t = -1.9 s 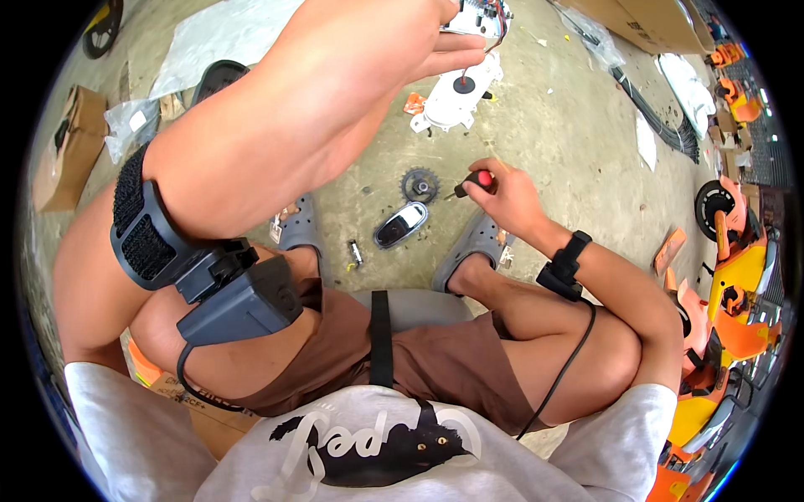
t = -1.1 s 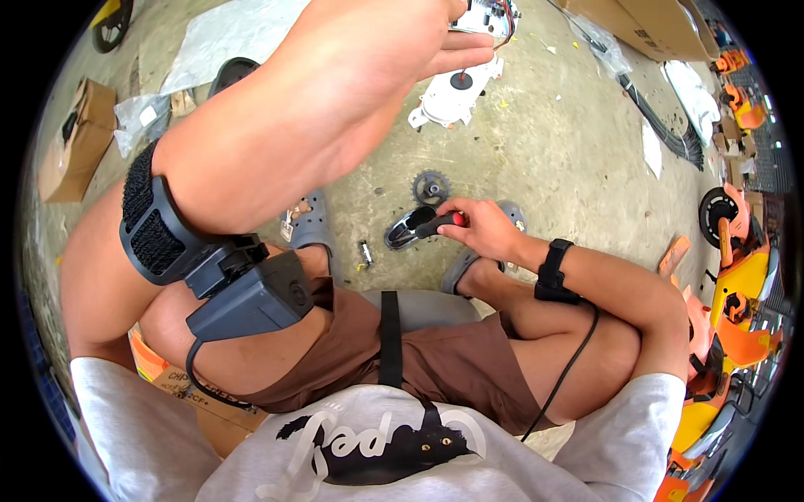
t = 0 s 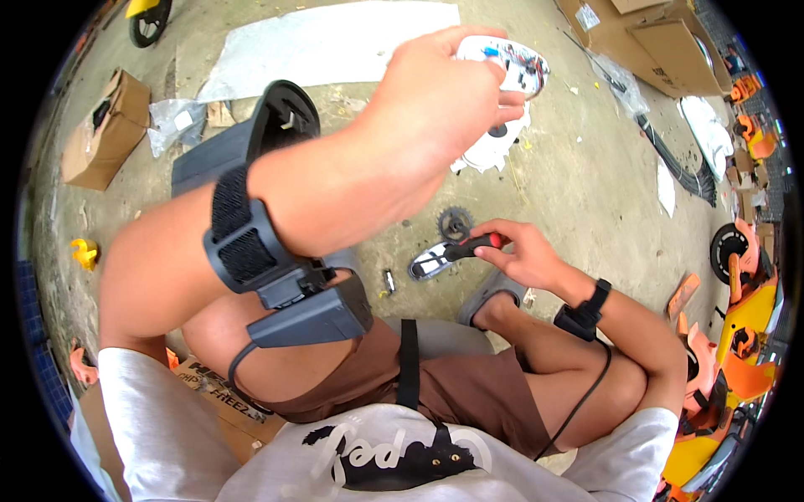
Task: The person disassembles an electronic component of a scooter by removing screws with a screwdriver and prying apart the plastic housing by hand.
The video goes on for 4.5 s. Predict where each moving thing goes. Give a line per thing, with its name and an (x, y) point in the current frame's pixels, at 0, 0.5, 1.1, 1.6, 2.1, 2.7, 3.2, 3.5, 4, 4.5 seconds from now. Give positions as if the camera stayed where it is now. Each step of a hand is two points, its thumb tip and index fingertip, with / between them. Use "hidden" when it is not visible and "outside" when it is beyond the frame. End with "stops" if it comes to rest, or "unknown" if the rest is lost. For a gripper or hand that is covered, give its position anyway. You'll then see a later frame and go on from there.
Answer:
black and red screwdriver: (465, 248) (577, 172) (703, 143) (719, 156) (683, 155) (674, 149) (666, 126) (639, 121) (618, 125) (611, 126)
white oval circuit board with wired plastic housing: (505, 65) (485, 44) (483, 13) (499, 5) (498, 5) (491, 8) (486, 10) outside outside hidden
left hand: (498, 71)/(508, 48) (478, 44)/(479, 30) (459, 10)/outside (469, 2)/outside outside unknown
right hand: (481, 253)/(477, 237) (640, 178)/(631, 152) (754, 222)/(757, 184) (731, 250)/(758, 232) (691, 244)/(714, 243) (683, 244)/(699, 235) (731, 174)/(710, 149) (694, 154)/(665, 148) (667, 150)/(637, 153) (656, 149)/(627, 155)

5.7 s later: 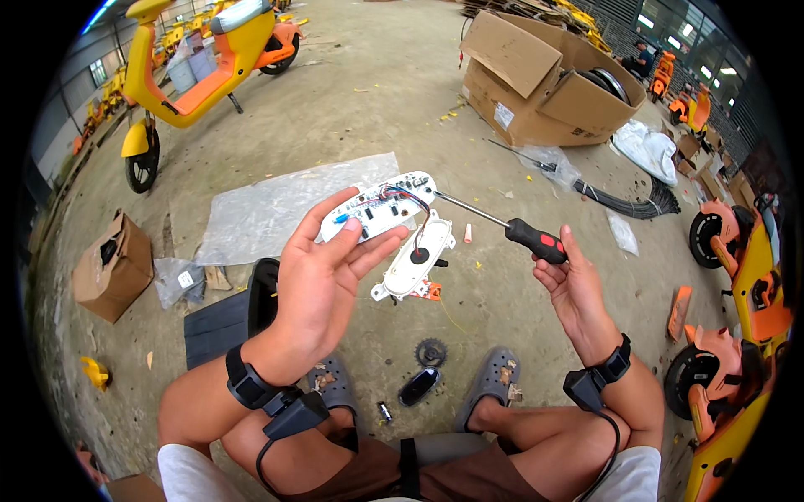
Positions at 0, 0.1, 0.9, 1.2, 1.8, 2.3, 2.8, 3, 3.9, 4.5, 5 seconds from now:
black and red screwdriver: (519, 232) (521, 231) (547, 215) (520, 237) (508, 323) (495, 354) (492, 352) (493, 340) (528, 265) stops
white oval circuit board with wired plastic housing: (381, 206) (380, 205) (369, 209) (365, 213) (399, 220) (385, 240) (373, 244) (371, 232) (383, 229) (389, 231) (391, 232)
left hand: (355, 217)/(360, 190) (352, 214)/(359, 190) (348, 217)/(355, 198) (346, 211)/(359, 200) (386, 215)/(390, 204) (392, 226)/(399, 215) (385, 226)/(393, 214) (377, 218)/(383, 207) (366, 230)/(372, 212) (372, 232)/(379, 213) (373, 233)/(382, 216)
right hand: (571, 227)/(546, 244) (574, 227)/(550, 242) (610, 225)/(606, 206) (551, 242)/(543, 248) (511, 330)/(512, 320) (500, 358)/(502, 351) (496, 356)/(500, 349) (499, 339)/(504, 334) (558, 259)/(536, 268) (551, 261)/(542, 274) (553, 262)/(532, 265)

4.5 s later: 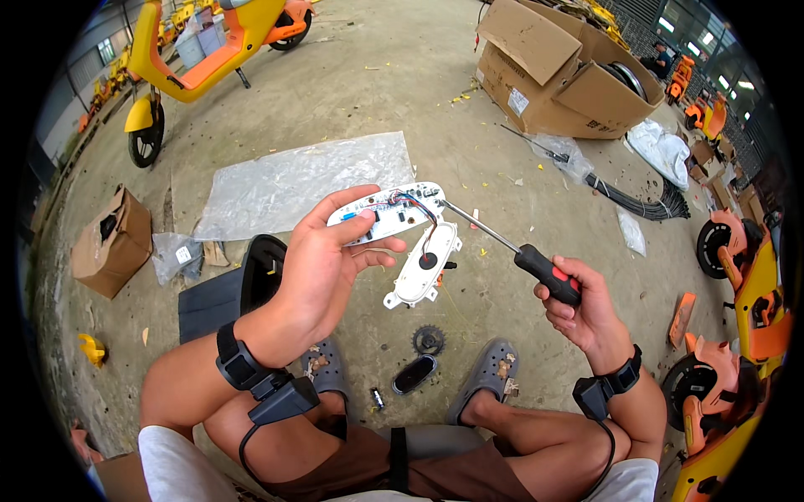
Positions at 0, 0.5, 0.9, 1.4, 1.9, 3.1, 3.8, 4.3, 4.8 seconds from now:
black and red screwdriver: (530, 260) (530, 255) (539, 252) (536, 254) (532, 256) (531, 258) (533, 257) (597, 211) (582, 253)
white oval circuit board with wired plastic housing: (388, 211) (390, 212) (388, 210) (385, 212) (385, 211) (386, 215) (388, 214) (400, 222) (403, 226)
left hand: (369, 211)/(378, 191) (370, 212)/(381, 194) (368, 210)/(380, 193) (365, 208)/(380, 192) (364, 206)/(380, 191) (364, 212)/(380, 198) (365, 212)/(379, 199) (386, 220)/(393, 202) (389, 225)/(397, 203)
right hand: (561, 255)/(550, 268) (564, 256)/(540, 258) (572, 256)/(550, 255) (569, 257)/(547, 254) (565, 258)/(545, 255) (558, 269)/(547, 256) (559, 270)/(549, 255) (630, 244)/(646, 212) (618, 276)/(659, 238)

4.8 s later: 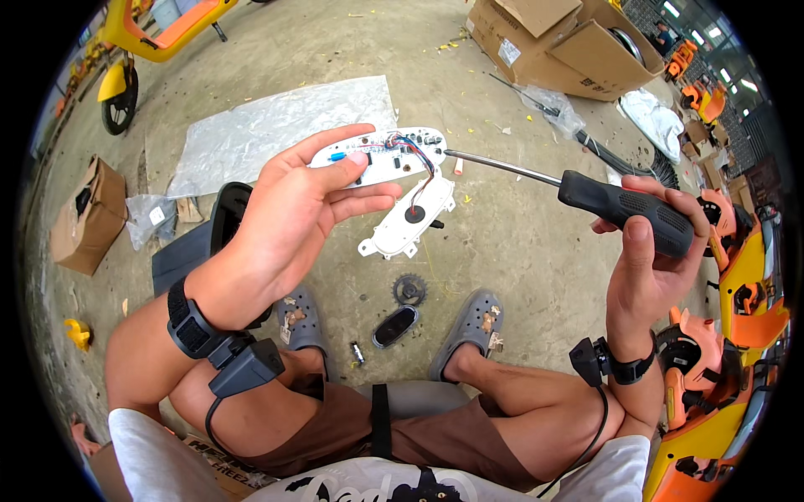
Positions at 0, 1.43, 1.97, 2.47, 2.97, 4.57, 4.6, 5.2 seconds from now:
black and red screwdriver: (588, 193) (567, 198) (557, 195) (558, 196) (557, 198) (556, 202) stops
white oval circuit board with wired plastic housing: (381, 154) (378, 159) (381, 171) (384, 178) stops
left hand: (364, 151)/(375, 131) (365, 159)/(375, 136) (372, 170)/(380, 149) (371, 174)/(381, 156) stops
right hand: (630, 222)/(673, 187) (596, 240)/(657, 185) (635, 244)/(683, 160) (651, 260)/(681, 179) (654, 261)/(670, 183) (650, 265)/(672, 187) (653, 264)/(675, 189) (646, 261)/(666, 188)

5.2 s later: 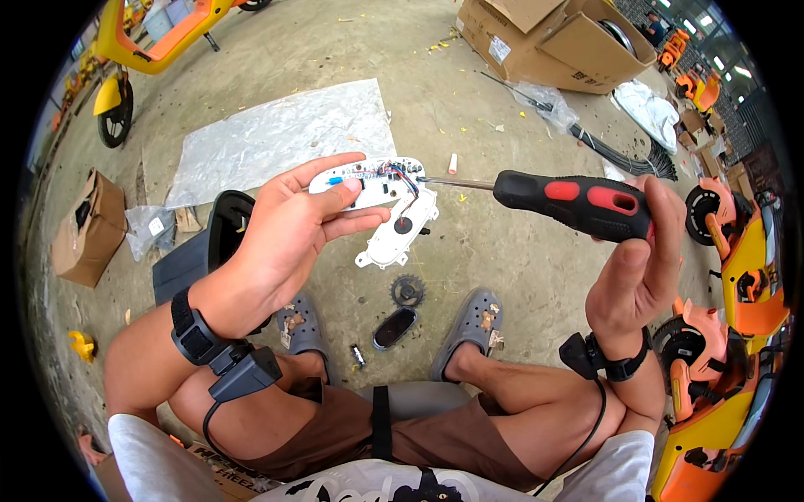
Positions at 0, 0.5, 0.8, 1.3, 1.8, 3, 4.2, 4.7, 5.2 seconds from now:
black and red screwdriver: (534, 192) (529, 190) (520, 189) (525, 191) (575, 197) (488, 253) (428, 317) (420, 320) (421, 324)
white oval circuit board with wired plastic housing: (369, 182) (365, 183) (363, 181) (363, 178) (373, 167) (388, 207) (353, 211) (357, 214) (350, 209)
left hand: (359, 181)/(366, 163) (354, 180)/(363, 163) (351, 181)/(361, 164) (353, 179)/(359, 161) (369, 161)/(372, 157) (390, 190)/(403, 202) (356, 164)/(387, 188) (360, 168)/(394, 192) (352, 162)/(386, 183)
right hand: (636, 249)/(654, 172) (633, 239)/(637, 161) (603, 232)/(624, 163) (567, 245)/(624, 169) (647, 183)/(635, 154) (470, 219)/(471, 187) (431, 313)/(434, 308) stops

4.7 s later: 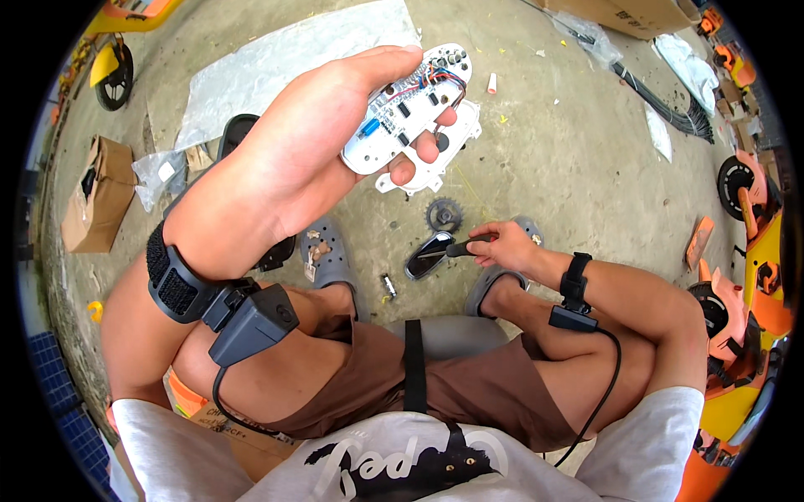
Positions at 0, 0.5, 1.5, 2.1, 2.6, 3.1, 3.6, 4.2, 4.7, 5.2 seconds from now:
black and red screwdriver: (459, 248) (459, 252) (537, 125) (528, 130) (544, 122) (545, 122) (542, 127) stops
white oval circuit board with wired plastic housing: (407, 109) (398, 102) (384, 83) (397, 90) (386, 90) (369, 80) stops
left hand: (413, 50)/(454, 85) (403, 42)/(444, 74) (366, 40)/(399, 41) (381, 45)/(416, 47) (396, 41)/(387, 46) (393, 42)/(375, 27) (393, 43)/(363, 20) (390, 45)/(367, 21) (376, 53)/(358, 21) (373, 51)/(381, 43)
right hand: (469, 246)/(470, 239) (469, 247)/(471, 241) (607, 115)/(571, 114) (596, 117)/(562, 118) (612, 116)/(576, 113) (612, 116)/(575, 113) (603, 120)/(571, 118) (600, 122)/(569, 119) stops

